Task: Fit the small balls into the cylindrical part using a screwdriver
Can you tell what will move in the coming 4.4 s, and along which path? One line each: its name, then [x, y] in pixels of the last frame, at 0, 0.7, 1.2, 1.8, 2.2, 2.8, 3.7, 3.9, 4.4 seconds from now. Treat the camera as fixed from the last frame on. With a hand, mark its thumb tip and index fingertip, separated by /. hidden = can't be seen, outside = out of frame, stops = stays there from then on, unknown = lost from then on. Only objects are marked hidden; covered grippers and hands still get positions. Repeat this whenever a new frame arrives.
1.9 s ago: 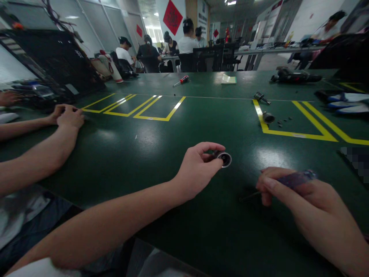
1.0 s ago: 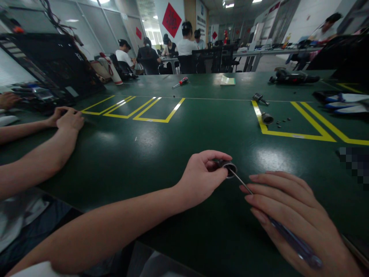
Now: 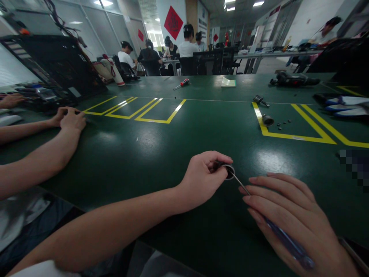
cylindrical metal part: [227, 172] [228, 171] [204, 127] [201, 126] stops
purple-handled screwdriver: [266, 220] [266, 221] [259, 179] [217, 134] [219, 135] [218, 136] [217, 134] [217, 134] [217, 131]
left hand: [228, 170]/[234, 163] [230, 173]/[234, 162] [209, 137]/[210, 121] [206, 132]/[206, 122] [207, 132]/[207, 123] [206, 132]/[206, 123] stops
right hand: [256, 213]/[242, 205] [254, 212]/[240, 204] [246, 181]/[237, 171] [211, 131]/[209, 133] [212, 134]/[210, 136] [212, 132]/[209, 135] [212, 130]/[210, 133] [212, 130]/[209, 133] [215, 128]/[213, 130]

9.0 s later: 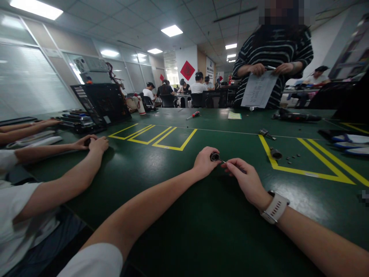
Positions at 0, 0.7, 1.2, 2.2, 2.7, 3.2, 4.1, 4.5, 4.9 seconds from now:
left hand: [219, 162]/[219, 154] [220, 161]/[218, 154] [220, 162]/[218, 154] [220, 162]/[218, 154] [220, 162]/[218, 154] [221, 164]/[221, 153] [216, 153]/[221, 153] stops

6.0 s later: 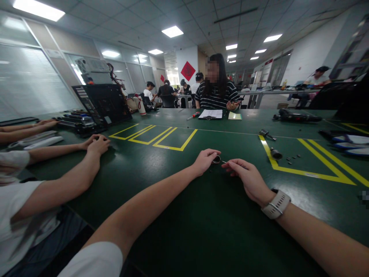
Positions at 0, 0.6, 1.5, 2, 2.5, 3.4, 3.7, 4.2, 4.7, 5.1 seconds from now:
right hand: [228, 162]/[225, 165] [230, 161]/[226, 164] [231, 163]/[227, 169] [228, 165]/[225, 172] [229, 168]/[228, 176] [229, 168]/[228, 175] [231, 167]/[229, 174] [233, 165]/[230, 171] [230, 166]/[228, 173] [230, 166]/[228, 174]

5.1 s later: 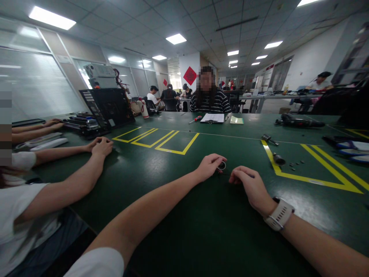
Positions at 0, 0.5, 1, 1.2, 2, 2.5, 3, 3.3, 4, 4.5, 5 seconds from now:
left hand: [224, 158]/[227, 162] [222, 158]/[226, 160] [219, 155]/[222, 157] [219, 155]/[223, 157] [219, 156]/[222, 157] [219, 157]/[223, 158] [219, 157]/[223, 159] [220, 158]/[223, 159] [218, 164]/[223, 156] stops
right hand: [233, 172]/[231, 179] [237, 170]/[235, 177] [231, 171]/[230, 178] [230, 172]/[229, 180] [229, 172]/[228, 180] [229, 172]/[228, 180] [230, 171]/[228, 179] [236, 168]/[234, 177] [227, 170]/[225, 171] stops

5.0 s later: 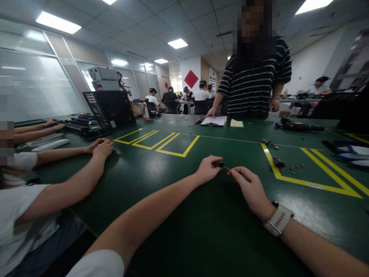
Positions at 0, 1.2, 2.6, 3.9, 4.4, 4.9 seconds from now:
cylindrical metal part: [220, 165] [219, 167] [204, 156] [205, 156] [224, 168] [238, 191]
purple-handled screwdriver: [237, 174] [236, 174] [220, 181] [226, 182] [259, 241] [323, 230]
left hand: [220, 169]/[225, 159] [219, 170]/[224, 161] [206, 160]/[204, 151] [206, 160]/[204, 151] [228, 175]/[224, 161] [244, 204]/[240, 182]
right hand: [231, 171]/[228, 174] [230, 171]/[227, 173] [215, 192]/[213, 185] [223, 186]/[221, 188] [259, 249]/[247, 249] [301, 218]/[305, 246]

